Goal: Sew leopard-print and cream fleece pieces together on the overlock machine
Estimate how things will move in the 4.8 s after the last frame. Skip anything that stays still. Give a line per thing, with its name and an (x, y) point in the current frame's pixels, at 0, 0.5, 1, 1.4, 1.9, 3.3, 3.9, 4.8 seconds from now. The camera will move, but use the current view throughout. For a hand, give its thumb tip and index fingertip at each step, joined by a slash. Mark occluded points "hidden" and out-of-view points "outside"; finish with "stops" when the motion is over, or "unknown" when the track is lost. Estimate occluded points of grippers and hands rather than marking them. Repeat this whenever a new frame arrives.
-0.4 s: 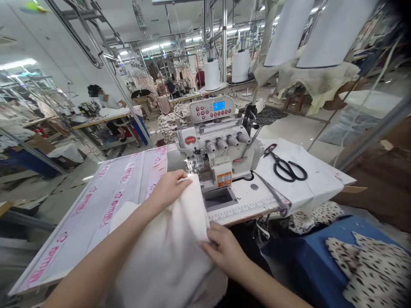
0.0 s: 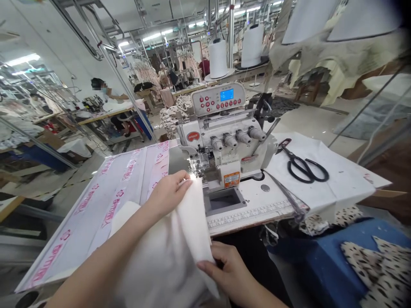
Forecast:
cream and leopard-print fleece piece: (168, 250) (173, 244) (177, 239) (179, 238) (177, 237) (174, 236) (149, 237) (164, 242)
left hand: (189, 181)/(188, 185) (193, 179)/(191, 181) (191, 175)/(190, 178) (189, 173)/(190, 176) (186, 175)/(181, 181) (160, 208)/(160, 197) (151, 270)/(155, 276) (162, 202)/(155, 176)
right hand: (199, 262)/(210, 274) (200, 257)/(212, 271) (205, 246)/(215, 260) (207, 243)/(222, 256) (215, 260)/(237, 272) (213, 235)/(211, 232) (196, 298)/(191, 292) outside

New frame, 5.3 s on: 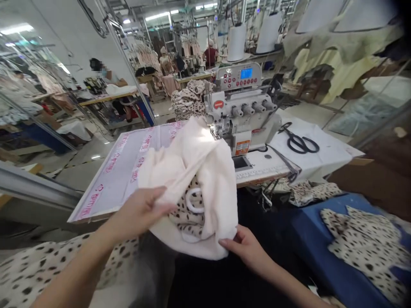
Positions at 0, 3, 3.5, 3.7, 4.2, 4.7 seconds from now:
cream and leopard-print fleece piece: (193, 188) hidden (189, 171) (193, 173) (204, 170) (204, 168)

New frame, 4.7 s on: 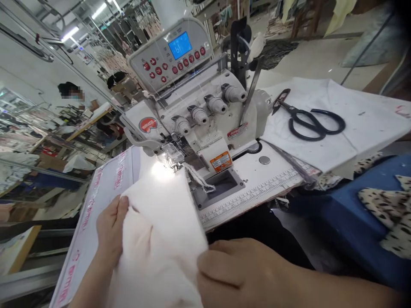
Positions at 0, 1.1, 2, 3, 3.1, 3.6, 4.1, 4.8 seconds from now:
cream and leopard-print fleece piece: (159, 240) (144, 214) (137, 225) (142, 223) (142, 222) (143, 217) (138, 219) (146, 222)
left hand: (129, 200)/(130, 214) (113, 160)/(119, 161) (176, 290)/(173, 290) (165, 191)/(171, 196) (164, 192)/(171, 194) (160, 208)/(178, 192) (164, 208)/(181, 195) (168, 204)/(182, 193)
right hand: (202, 299)/(218, 306) (188, 185)/(176, 191) (193, 225)/(193, 215) (214, 161)/(214, 162) (207, 178)/(209, 173) (190, 223)/(195, 196) (188, 224)/(195, 198) (200, 235)/(209, 244)

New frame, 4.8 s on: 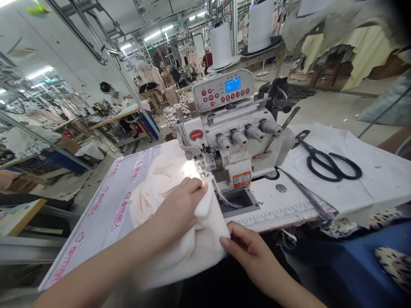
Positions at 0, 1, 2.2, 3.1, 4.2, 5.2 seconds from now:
cream and leopard-print fleece piece: (173, 214) (173, 215) (178, 224) (173, 217) (172, 260) (166, 295)
left hand: (195, 203)/(207, 197) (201, 281)/(208, 268) (191, 182)/(198, 176) (171, 291)/(174, 278) outside outside
right hand: (222, 238)/(227, 249) (219, 251)/(213, 253) (222, 233)/(234, 248) (187, 294)/(184, 299) outside outside

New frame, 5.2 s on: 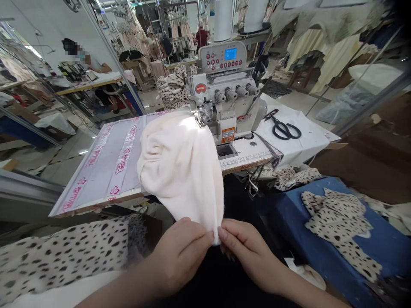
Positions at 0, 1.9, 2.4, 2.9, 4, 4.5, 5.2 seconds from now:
cream and leopard-print fleece piece: (183, 171) hidden (179, 157) (184, 141) (186, 135) (181, 127) (172, 121)

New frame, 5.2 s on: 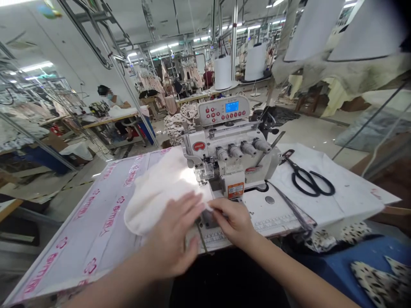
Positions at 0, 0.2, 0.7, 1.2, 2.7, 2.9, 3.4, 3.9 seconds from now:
cream and leopard-print fleece piece: (164, 190) (159, 191) (152, 185) (149, 174) outside outside hidden hidden
left hand: (185, 219)/(198, 196) (189, 209)/(203, 198) (186, 185)/(195, 187) (182, 153)/(182, 156) (52, 254)/(77, 237) unknown
right hand: (216, 210)/(208, 208) (219, 216)/(208, 214) (216, 199)/(208, 194) (228, 220)/(223, 218) (118, 246)/(124, 243) (89, 176)/(98, 174) unknown

